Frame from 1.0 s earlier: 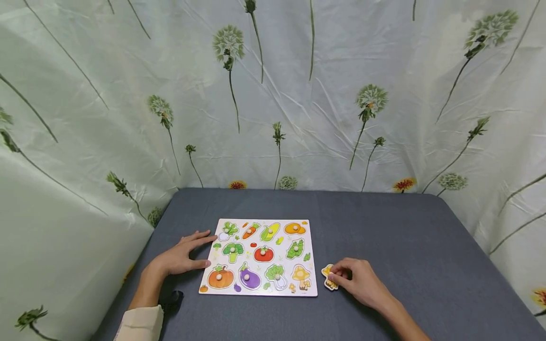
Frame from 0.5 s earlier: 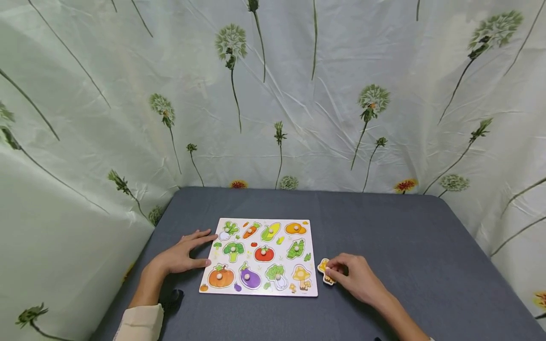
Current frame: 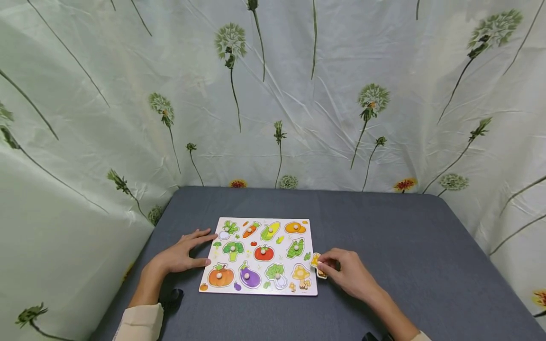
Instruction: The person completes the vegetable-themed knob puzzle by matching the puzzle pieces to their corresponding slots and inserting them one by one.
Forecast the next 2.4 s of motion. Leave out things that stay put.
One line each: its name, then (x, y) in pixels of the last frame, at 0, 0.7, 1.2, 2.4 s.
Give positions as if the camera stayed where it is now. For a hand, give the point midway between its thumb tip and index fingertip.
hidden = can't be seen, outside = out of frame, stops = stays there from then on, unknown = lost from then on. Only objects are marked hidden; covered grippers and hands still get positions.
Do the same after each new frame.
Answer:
yellow mushroom puzzle piece: (318, 265) (305, 267) (299, 274) (301, 276)
right hand: (315, 268) (302, 270) (296, 276) (297, 281)

